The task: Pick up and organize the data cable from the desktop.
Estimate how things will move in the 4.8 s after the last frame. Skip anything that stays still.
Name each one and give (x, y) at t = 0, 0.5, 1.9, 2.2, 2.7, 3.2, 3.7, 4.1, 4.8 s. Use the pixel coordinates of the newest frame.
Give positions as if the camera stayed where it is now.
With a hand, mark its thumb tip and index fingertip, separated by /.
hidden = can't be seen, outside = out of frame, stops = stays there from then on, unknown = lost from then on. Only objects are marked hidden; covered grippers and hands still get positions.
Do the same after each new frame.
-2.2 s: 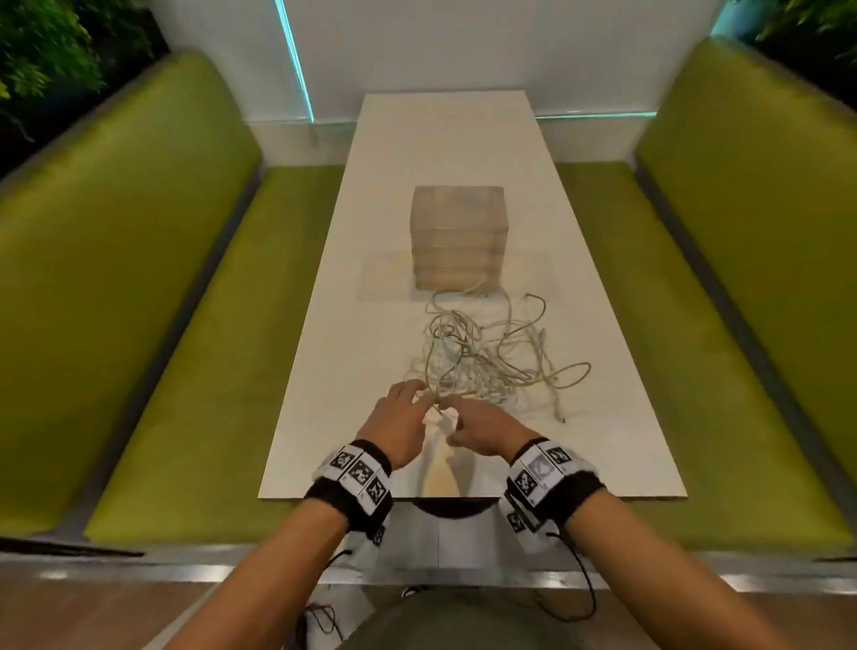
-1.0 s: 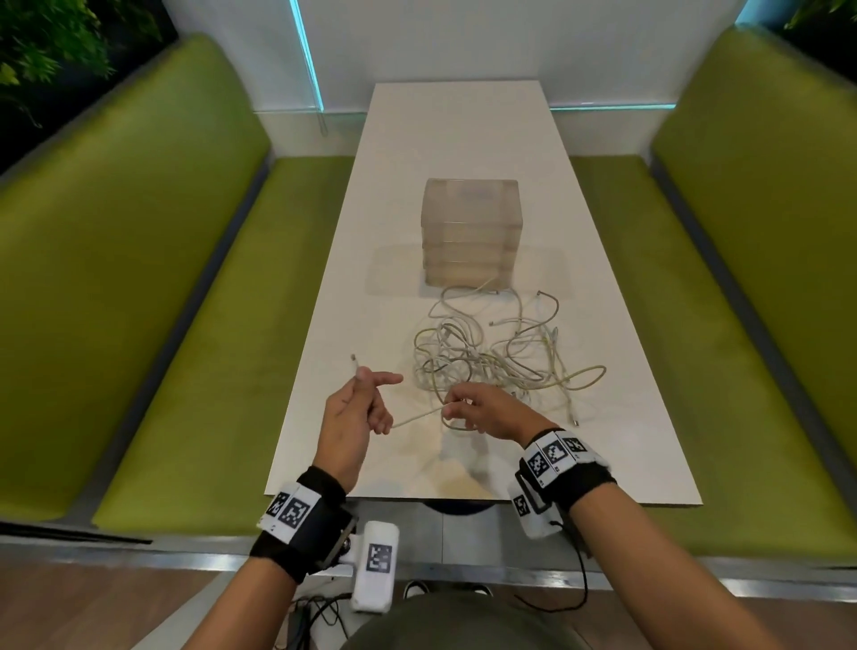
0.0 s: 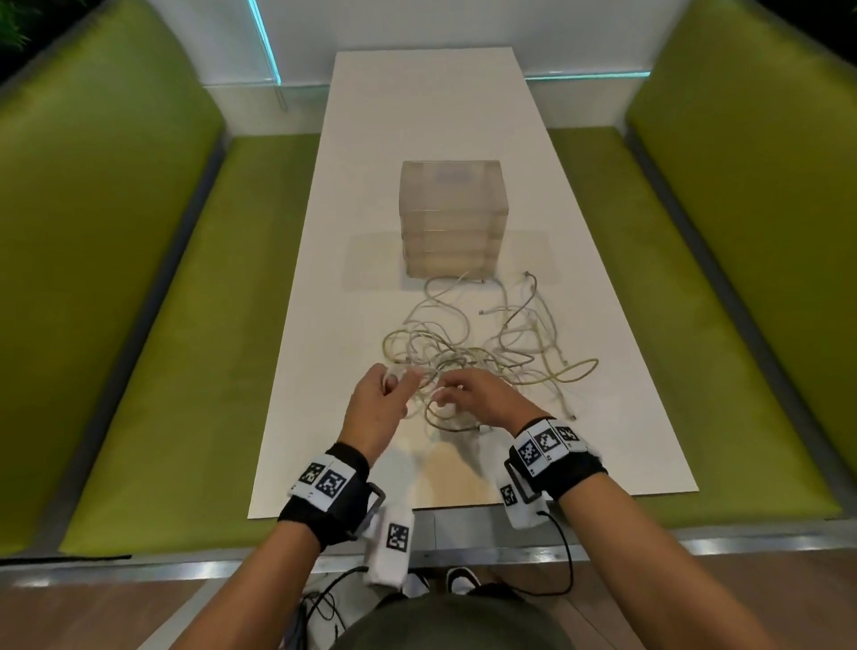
left hand: (417, 365)/(395, 390) (444, 380)/(401, 361) (434, 350)/(434, 370) (419, 340)/(423, 369) (469, 366)/(449, 392) (430, 367)/(429, 384) (460, 366)/(448, 373) (407, 329)/(408, 339) (454, 358)/(455, 358)
right hand: (435, 395)/(441, 403) (444, 390)/(445, 394) (439, 379)/(432, 373) (443, 375)/(445, 373) (465, 376)/(454, 380) (458, 378)/(455, 375) (447, 377)/(451, 381) (461, 378)/(464, 381) (446, 383)/(445, 376)

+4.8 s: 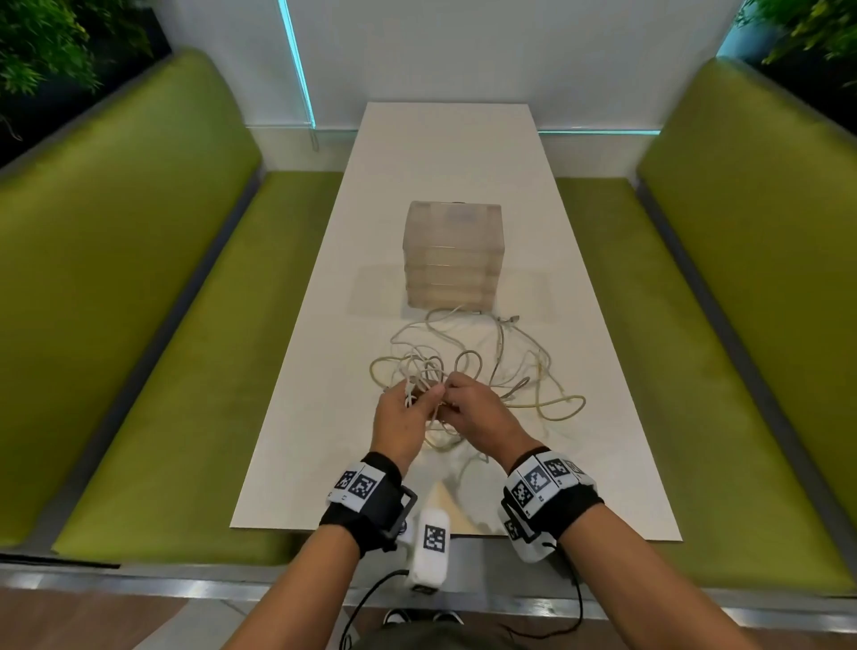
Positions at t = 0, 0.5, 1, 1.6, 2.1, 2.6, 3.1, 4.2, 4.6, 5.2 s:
tangle of white and yellowish data cables: (462, 371) (455, 373) (448, 378) (448, 393) (459, 406) (459, 405) (458, 401) (456, 389) (447, 388) (458, 381)
left hand: (438, 384)/(439, 384) (385, 373)/(386, 380) (368, 360)/(373, 365) (395, 400)/(393, 411) (452, 512)/(437, 511) (337, 429)/(361, 438) (334, 431)/(349, 431) (404, 420)/(423, 412) (327, 375)/(346, 392) (426, 402)/(435, 394)
right hand: (430, 408)/(431, 402) (433, 410)/(428, 390) (460, 405)/(436, 387) (473, 409)/(465, 395) (423, 514)/(409, 455) (449, 589)/(450, 585) (439, 503)/(427, 493) (410, 441)/(425, 437) (430, 414)/(436, 431) (425, 391)/(428, 418)

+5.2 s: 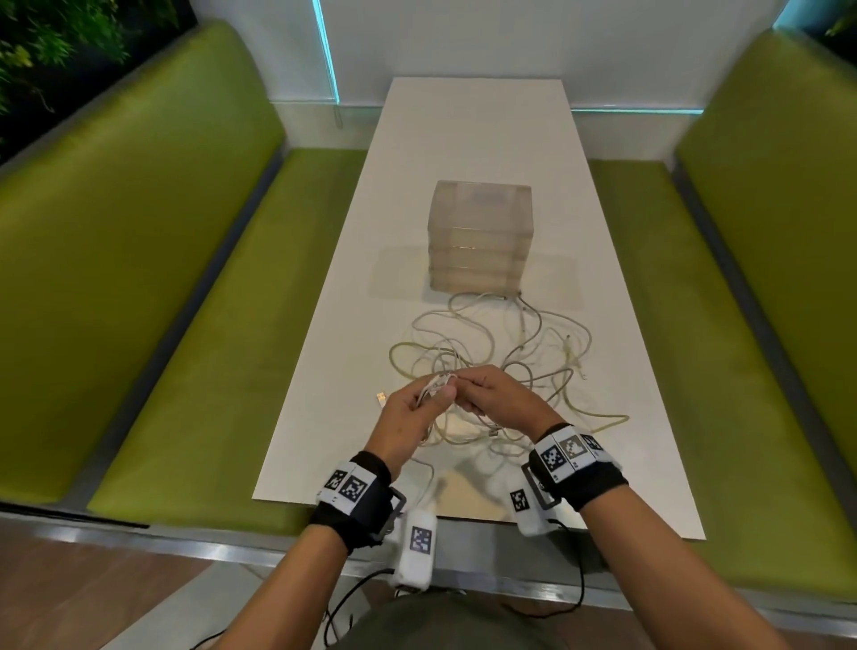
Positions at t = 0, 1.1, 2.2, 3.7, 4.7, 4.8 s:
tangle of white and yellowish data cables: (482, 367) (485, 367) (478, 370) (479, 372) (485, 394) (486, 393)
left hand: (449, 386)/(458, 378) (396, 367)/(412, 384) (380, 360)/(414, 398) (432, 410)/(433, 448) (423, 407)/(416, 421) (421, 405)/(413, 420)
right hand: (447, 376)/(450, 403) (438, 387)/(455, 403) (429, 403)/(450, 423) (438, 456)/(446, 428) (419, 513)/(408, 471) (414, 520)/(407, 516)

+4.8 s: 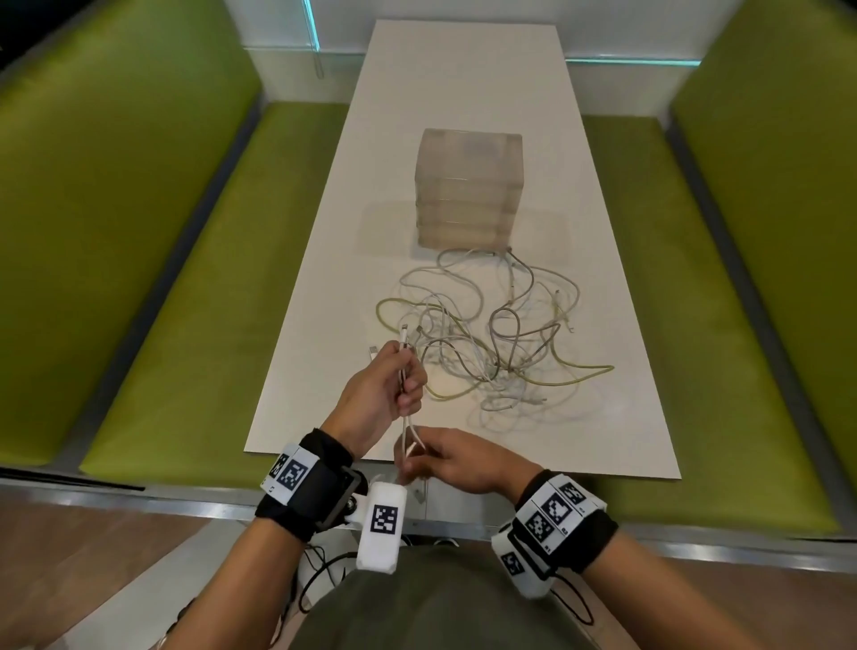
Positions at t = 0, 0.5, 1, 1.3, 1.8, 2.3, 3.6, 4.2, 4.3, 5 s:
tangle of white and yellowish data cables: (475, 342) (476, 339) (476, 334) (469, 337) (472, 338) (467, 330) (469, 321) (470, 321) (469, 323) (449, 333)
left hand: (410, 353)/(403, 367) (395, 359)/(398, 373) (415, 370)/(419, 381) (419, 376)/(432, 392) (421, 357)/(443, 362) (362, 316)/(374, 327) (418, 292)/(433, 312) (458, 319)/(443, 337) (454, 310)/(445, 334) (366, 282)/(365, 300)
right hand: (405, 465)/(398, 462) (509, 428)/(506, 428) (484, 412)/(491, 407) (474, 402)/(470, 398) (455, 420)/(451, 419) (469, 381)/(475, 397) (463, 346)/(472, 354) (458, 319)/(442, 317) (457, 319)/(446, 317) (479, 335)/(477, 336)

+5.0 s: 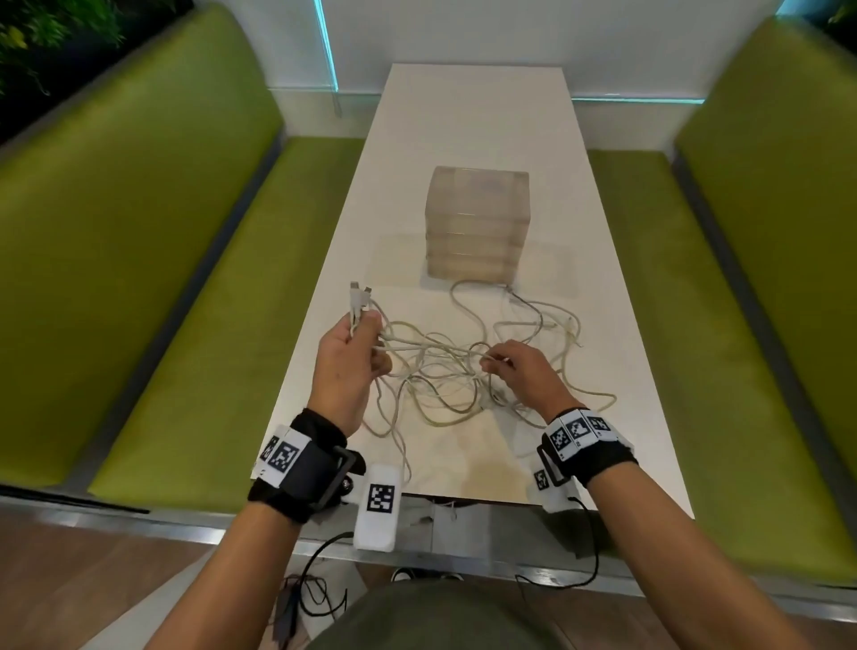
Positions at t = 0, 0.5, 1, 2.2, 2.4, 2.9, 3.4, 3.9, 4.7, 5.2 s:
tangle of white and yellowish data cables: (455, 365) (455, 365) (457, 364) (475, 368) (475, 366) (476, 368) (476, 372) (477, 379) (470, 380) (470, 379)
left hand: (375, 315)/(374, 333) (320, 307)/(324, 332) (284, 307)/(293, 326) (460, 331)/(459, 348) (455, 332)/(444, 350) (455, 339)/(450, 356) (462, 392)/(451, 388) (466, 386)/(446, 374) (348, 336)/(355, 355) (364, 341)/(371, 361)
right hand: (486, 366)/(484, 367) (510, 349)/(505, 349) (520, 331)/(517, 335) (478, 319)/(472, 326) (493, 303)/(483, 302) (491, 337)/(488, 318) (456, 399)/(441, 399) (456, 413)/(451, 424) (467, 530)/(456, 491) (444, 480)/(437, 454)

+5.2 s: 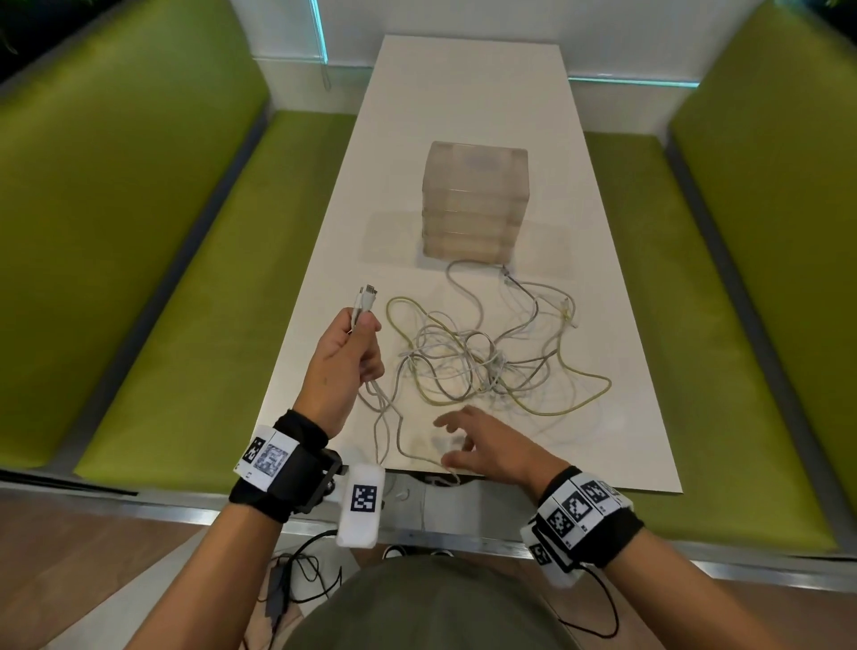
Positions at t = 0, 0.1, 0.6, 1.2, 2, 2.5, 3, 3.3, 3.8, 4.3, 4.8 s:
tangle of white and yellowish data cables: (471, 355) (472, 353) (472, 352) (468, 346) (466, 346) (476, 350) (464, 344) (443, 341) (446, 339) (452, 334) (459, 338)
left hand: (364, 317)/(372, 337) (369, 318)/(376, 337) (367, 323)/(379, 344) (368, 327)/(379, 348) (398, 334)/(410, 351) (402, 326)/(423, 340) (340, 280)/(360, 299) (266, 251)/(296, 268) (340, 276)/(348, 289) (332, 258)/(335, 269) (410, 311)/(400, 322)
right hand: (442, 457)/(434, 432) (438, 483)/(425, 472) (533, 410)/(525, 400) (499, 409)/(484, 400) (500, 350)/(483, 362) (425, 333)/(425, 325) (410, 353)/(410, 360) (462, 280)/(466, 282) (406, 294)/(400, 311) (420, 359)/(424, 367) (415, 319)/(417, 339)

